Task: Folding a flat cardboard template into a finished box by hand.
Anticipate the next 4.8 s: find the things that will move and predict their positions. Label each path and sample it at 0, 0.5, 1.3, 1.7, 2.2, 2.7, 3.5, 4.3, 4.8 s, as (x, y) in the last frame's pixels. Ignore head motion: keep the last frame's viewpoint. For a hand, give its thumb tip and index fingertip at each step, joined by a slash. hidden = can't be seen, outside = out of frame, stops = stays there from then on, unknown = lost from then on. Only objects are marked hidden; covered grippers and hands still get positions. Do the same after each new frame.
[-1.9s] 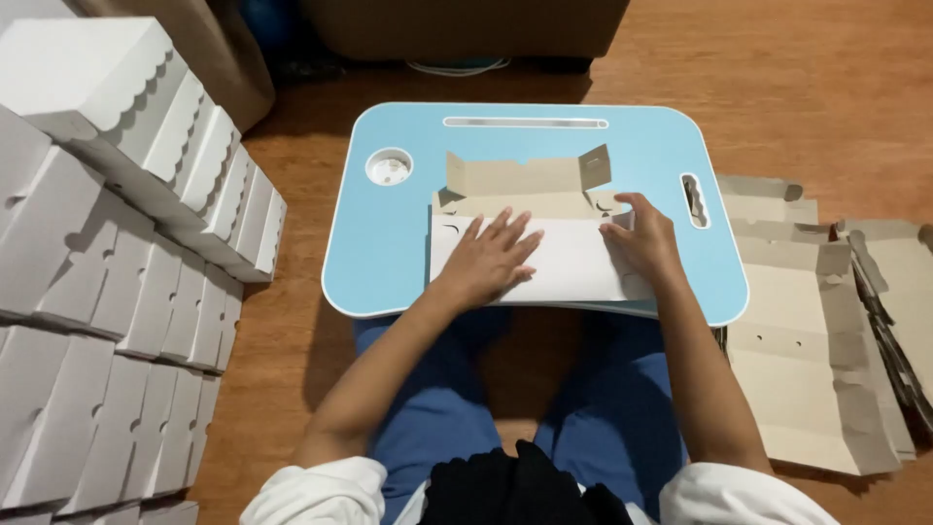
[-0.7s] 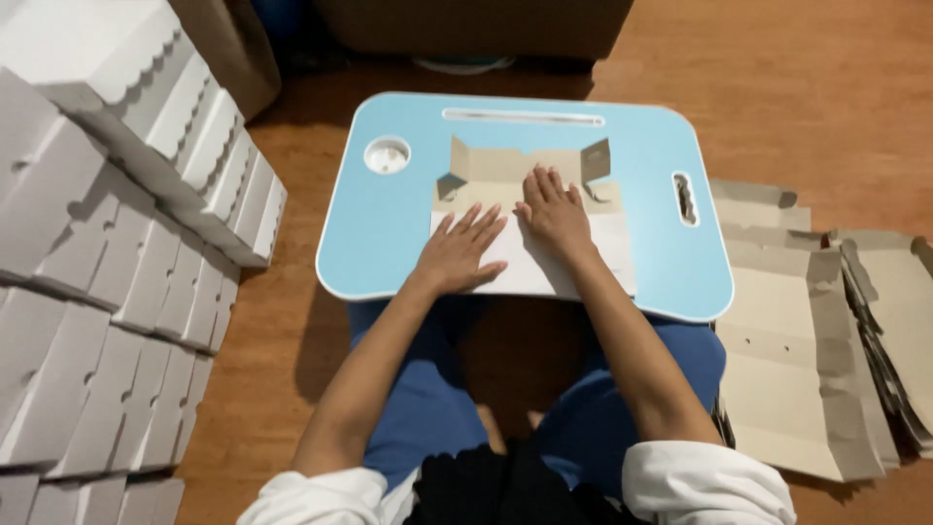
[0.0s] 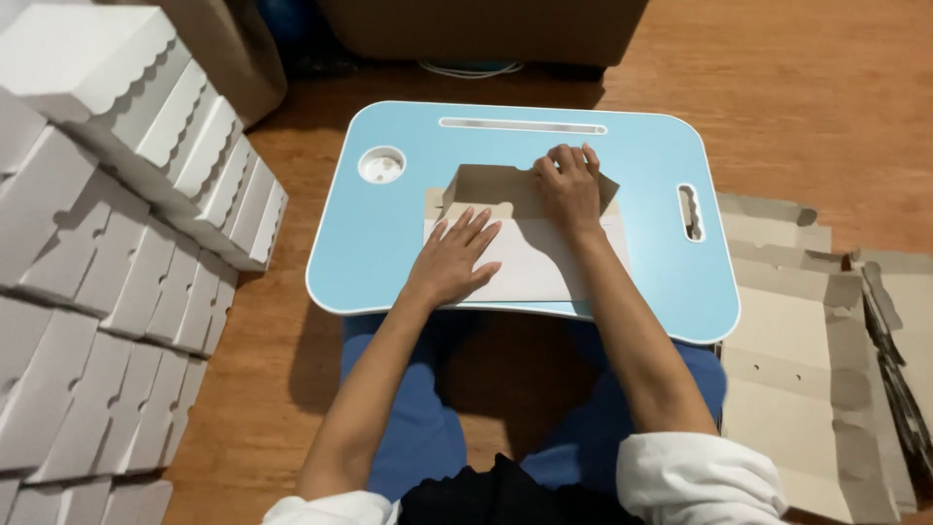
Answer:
white and brown cardboard box template: (525, 233) (521, 242) (518, 250) (516, 250) (513, 254) (525, 265) (527, 258) stops
left hand: (501, 265)/(498, 227) (472, 180)/(481, 175) (447, 199)/(481, 168) (433, 207)/(482, 169) (451, 208)/(475, 195) (426, 232)/(462, 202) (519, 255)/(529, 217) (479, 243)/(470, 210) (478, 242)/(471, 209)
right hand: (540, 168)/(542, 171) (548, 178)/(544, 182) (586, 185)/(584, 191) (589, 185)/(583, 190) (587, 190)/(582, 198) (591, 226)/(580, 207) (501, 230)/(514, 197) (491, 235)/(502, 208) (533, 229)/(550, 203)

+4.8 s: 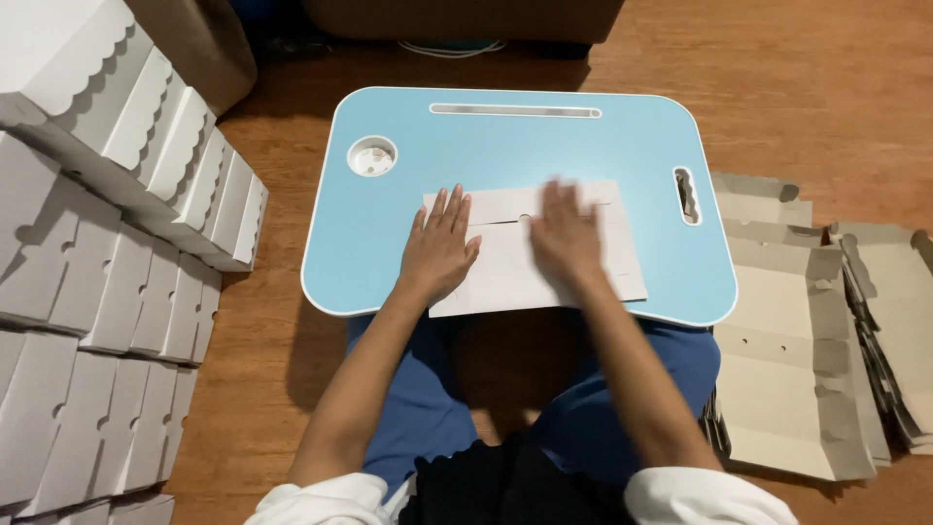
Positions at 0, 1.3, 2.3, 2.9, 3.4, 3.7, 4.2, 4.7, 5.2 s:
white and brown cardboard box template: (528, 246) (504, 255) (525, 182) (523, 201) (525, 200) (526, 200) (536, 189) (523, 185) (525, 188)
left hand: (479, 235)/(468, 201) (446, 236)/(425, 207) (421, 234)/(419, 224) (449, 299)/(440, 266) (436, 299)/(440, 303) (461, 304)/(460, 316) (467, 314)/(494, 288) (514, 328)/(550, 290) (520, 339)/(553, 297)
right hand: (533, 218)/(548, 191) (562, 231)/(574, 194) (643, 236)/(654, 236) (595, 317)/(607, 267) (618, 312)/(614, 320) (610, 312)/(596, 308) (534, 319)/(534, 290) (587, 289)/(585, 277) (590, 246)/(611, 206)

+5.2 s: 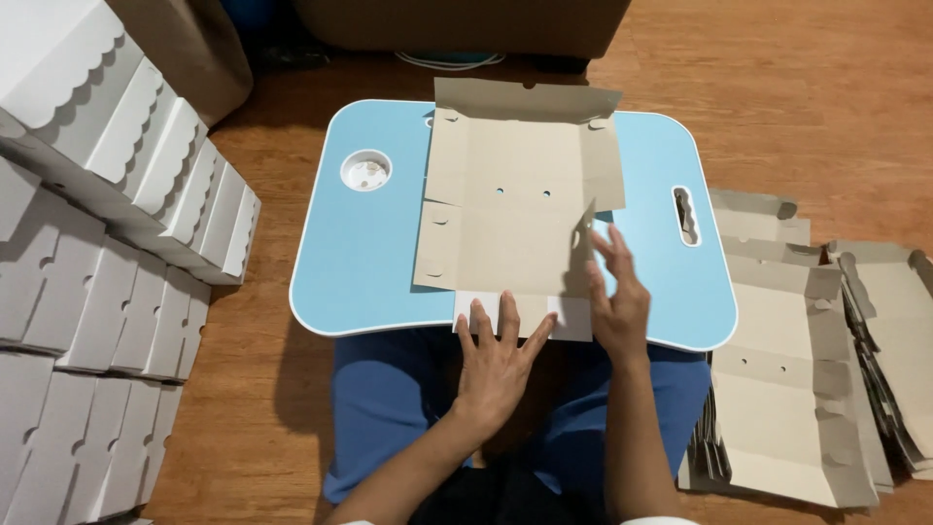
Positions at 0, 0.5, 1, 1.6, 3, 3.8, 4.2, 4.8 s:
white and brown cardboard box template: (523, 204) (518, 203) (520, 203) (514, 206) (517, 215) (524, 218) (525, 220) (527, 233)
left hand: (517, 357)/(552, 315) (454, 279)/(431, 243) (499, 261)/(484, 227) (550, 309)/(544, 267) (423, 172)/(394, 168) (479, 154)/(490, 137) (515, 174)/(496, 146) (492, 168)/(491, 157)
right hand: (590, 265)/(611, 224) (534, 282)/(537, 258) (534, 282)/(538, 258) (557, 275)/(561, 254) (526, 161)/(543, 143) (525, 165)/(543, 145) (528, 167)/(543, 147) (586, 146)/(620, 113)

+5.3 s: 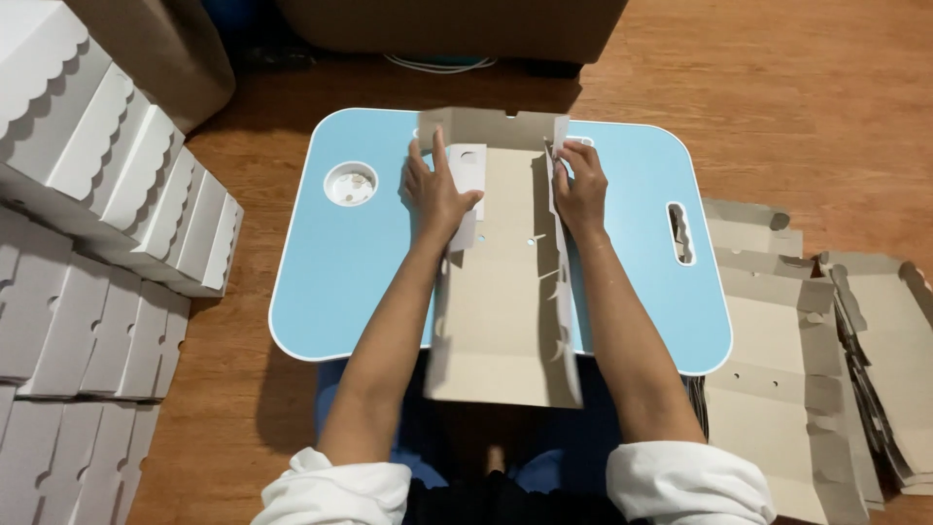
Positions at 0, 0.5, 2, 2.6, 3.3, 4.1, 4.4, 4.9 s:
white and brown cardboard box template: (504, 249) (503, 243) (505, 279) (510, 280) (513, 270) (515, 238) (511, 207) (513, 207)
left hand: (477, 195)/(435, 128) (480, 190)/(449, 115) (511, 189)/(490, 151) (512, 189)/(489, 146) (459, 278)/(458, 227) (517, 314)/(488, 268) (508, 263)/(490, 221) (477, 335)/(473, 324)
right hand: (561, 161)/(558, 150) (531, 174)/(535, 146) (511, 179)/(533, 156) (514, 172)/(544, 150) (586, 146)/(585, 123) (557, 274)/(569, 241) (566, 331)/(577, 281) (593, 317)/(588, 301)

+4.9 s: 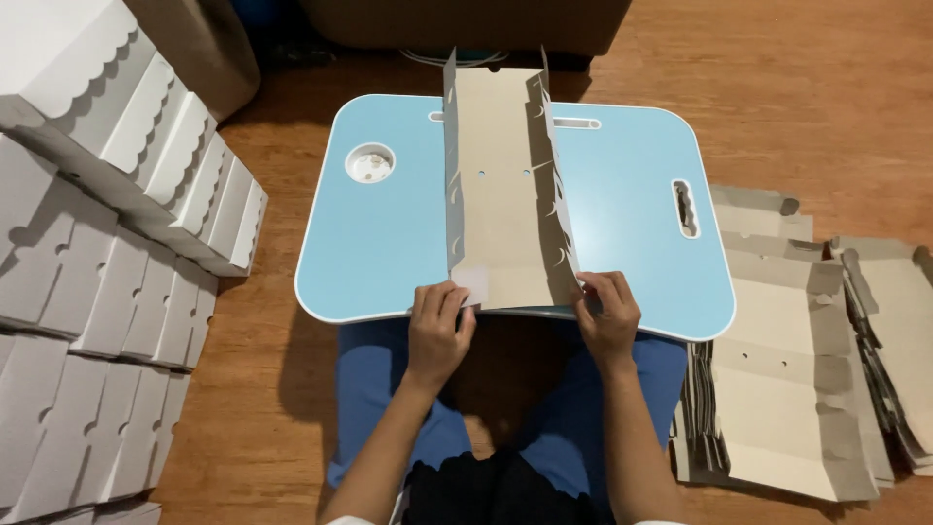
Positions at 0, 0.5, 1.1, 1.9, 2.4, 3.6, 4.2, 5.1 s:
white and brown cardboard box template: (504, 182) (513, 188) (513, 187) (516, 190) (516, 200) (523, 189) stops
left hand: (471, 304)/(467, 293) (464, 265)/(463, 265) (445, 260)/(447, 229) (578, 311)/(578, 289) (588, 319)/(569, 311) (580, 311)/(579, 311) (571, 276)/(560, 274) (546, 276)/(553, 245)
right hand: (582, 288)/(577, 272) (604, 275)/(610, 290) (585, 281)/(587, 283) (616, 271)/(596, 279) (577, 231)/(572, 260) (588, 271)/(590, 250) (587, 265)/(602, 231) (556, 270)/(587, 233)

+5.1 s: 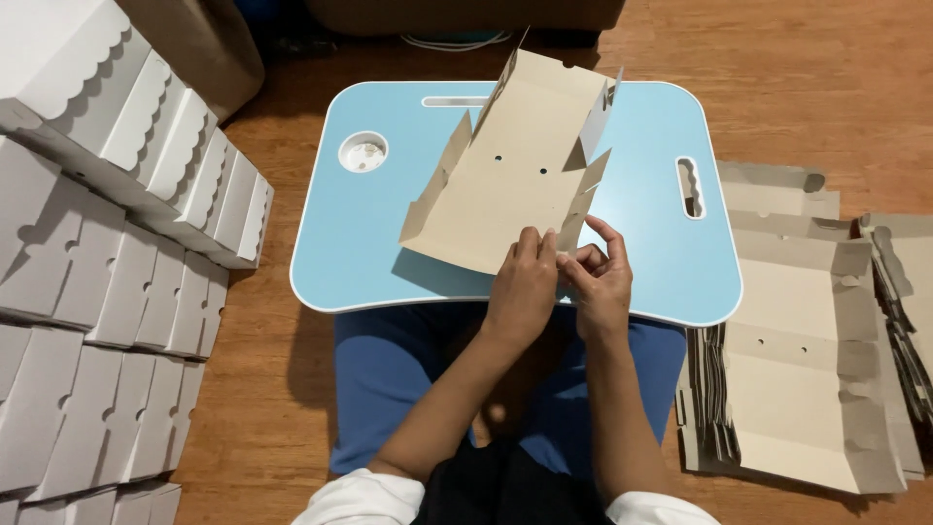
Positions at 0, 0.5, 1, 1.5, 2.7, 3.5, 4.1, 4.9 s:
white and brown cardboard box template: (519, 166) (519, 162) (521, 159) (522, 160) (516, 182) (528, 176) (522, 173) (502, 188)
left hand: (544, 262)/(550, 230) (544, 271)/(555, 228) (547, 264)/(554, 243) (547, 275)/(560, 244) (474, 223)/(478, 199) (493, 258)/(486, 232) (506, 258)/(498, 233) (479, 258)/(451, 228)
right hand: (555, 256)/(588, 217) (561, 251)/(593, 217) (566, 243)/(576, 239) (565, 243)/(562, 244) (476, 292)/(478, 284) (525, 278)/(524, 262) (539, 280)/(536, 260) (476, 297)/(472, 285)

